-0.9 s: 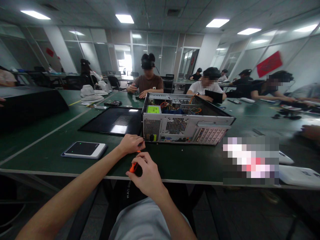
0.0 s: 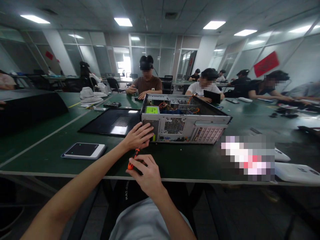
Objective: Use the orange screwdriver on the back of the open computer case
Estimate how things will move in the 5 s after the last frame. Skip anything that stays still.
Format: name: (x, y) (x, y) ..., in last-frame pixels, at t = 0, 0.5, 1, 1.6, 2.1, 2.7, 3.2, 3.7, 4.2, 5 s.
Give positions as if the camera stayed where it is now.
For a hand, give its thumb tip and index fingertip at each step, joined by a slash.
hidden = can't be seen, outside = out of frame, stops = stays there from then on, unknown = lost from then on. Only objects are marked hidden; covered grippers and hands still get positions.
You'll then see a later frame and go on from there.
orange and black screwdriver: (134, 159) (134, 158) (136, 160) (135, 158) (135, 161) (137, 160) (134, 158) (140, 154) (170, 152) (171, 151)
right hand: (126, 170)/(127, 161) (128, 172)/(124, 166) (126, 171)/(130, 153) (130, 169)/(128, 161) (127, 172)/(129, 165) (128, 169)/(130, 160) (126, 171)/(126, 156) (135, 164)/(135, 152) (173, 158)/(169, 147) (176, 155)/(170, 148)

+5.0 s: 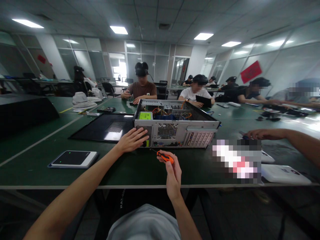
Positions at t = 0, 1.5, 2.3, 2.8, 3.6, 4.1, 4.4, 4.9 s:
orange and black screwdriver: (164, 156) (167, 158) hidden hidden (183, 154) (177, 150) (178, 147) (179, 146)
left hand: (141, 142)/(148, 137) (136, 148)/(132, 150) (165, 156)/(162, 156) (161, 154)/(165, 153) (161, 153)/(160, 154) (161, 145)/(158, 145) (157, 139)/(156, 139) (156, 140)/(154, 138)

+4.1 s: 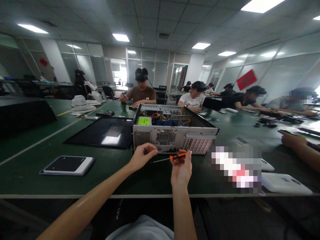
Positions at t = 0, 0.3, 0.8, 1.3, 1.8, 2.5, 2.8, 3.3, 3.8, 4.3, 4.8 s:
orange and black screwdriver: (175, 157) (177, 154) (177, 153) (176, 152) (177, 153) (176, 154) (181, 153) (182, 153) (177, 151) (162, 151) (150, 154)
left hand: (159, 151)/(156, 151) (155, 145)/(154, 145) (154, 146)/(152, 144) (153, 146)/(152, 143) (153, 146)/(151, 144) (154, 146)/(152, 144) (156, 148)/(157, 145) (155, 147)/(154, 146) (150, 146)/(151, 144) (152, 135)/(154, 127) (149, 133)/(151, 120)
right hand: (190, 150)/(181, 151) (193, 151)/(183, 151) (194, 151)/(184, 151) (193, 151)/(185, 151) (194, 152)/(186, 152) (184, 153)/(181, 149) (190, 152)/(187, 149) (193, 153)/(193, 149) (186, 154)/(186, 149) (160, 159)/(161, 151) (144, 162)/(147, 154)

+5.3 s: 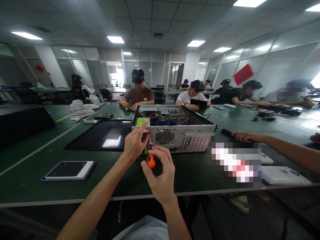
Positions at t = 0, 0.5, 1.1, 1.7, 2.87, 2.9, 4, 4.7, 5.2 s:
orange and black screwdriver: (150, 154) (151, 154) (152, 152) (155, 151) (152, 151) (151, 150) (153, 152) (151, 151) (157, 148)
left hand: (148, 134)/(147, 120) (137, 115)/(138, 110) (155, 122)/(147, 119) stops
right hand: (145, 161)/(148, 153) (142, 163)/(150, 153) (148, 162)/(148, 150) (156, 163)/(157, 156) (149, 160)/(150, 149) (149, 160)/(149, 149) (148, 157)/(148, 147) (145, 157)/(148, 161) (167, 150)/(156, 152)

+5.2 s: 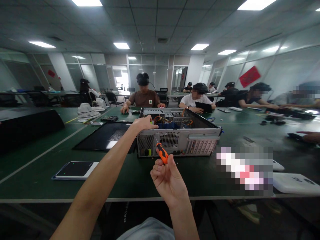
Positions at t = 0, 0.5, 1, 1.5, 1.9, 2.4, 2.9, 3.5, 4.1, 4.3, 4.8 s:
orange and black screwdriver: (162, 151) (159, 151) (156, 155) (154, 153) (158, 153) (157, 153) (154, 153) (156, 153) (158, 151) (157, 153) (153, 153)
right hand: (171, 154)/(160, 155) (156, 160)/(156, 149) (148, 159)/(156, 169) (160, 154)/(148, 153) (165, 151)/(156, 155) (164, 151)/(159, 151) (150, 161)/(155, 152) (154, 162)/(159, 151) (160, 164)/(167, 150) (160, 166)/(161, 151) (150, 163)/(156, 152)

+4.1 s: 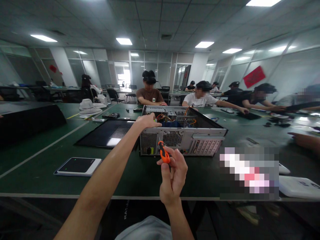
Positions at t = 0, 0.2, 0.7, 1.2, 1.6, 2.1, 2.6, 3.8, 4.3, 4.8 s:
orange and black screwdriver: (163, 151) (163, 152) (158, 152) (157, 152) (162, 152) (162, 158) (187, 163) (180, 164) (181, 161) (166, 164)
left hand: (162, 125)/(154, 119) (162, 125)/(154, 119) (162, 125)/(154, 119) (162, 125)/(154, 120) (162, 125)/(154, 120) (161, 125)/(154, 117) (161, 125)/(154, 119) (161, 125)/(155, 120) (155, 111)/(155, 109) (156, 154)/(159, 154)
right hand: (165, 164)/(173, 150) (165, 165)/(166, 150) (154, 162)/(161, 151) (154, 158)/(156, 154) (170, 156)/(165, 153) (151, 171)/(155, 158) (180, 162)/(179, 163) (184, 169)/(178, 166) (182, 165)/(178, 163) (164, 165)/(163, 159)

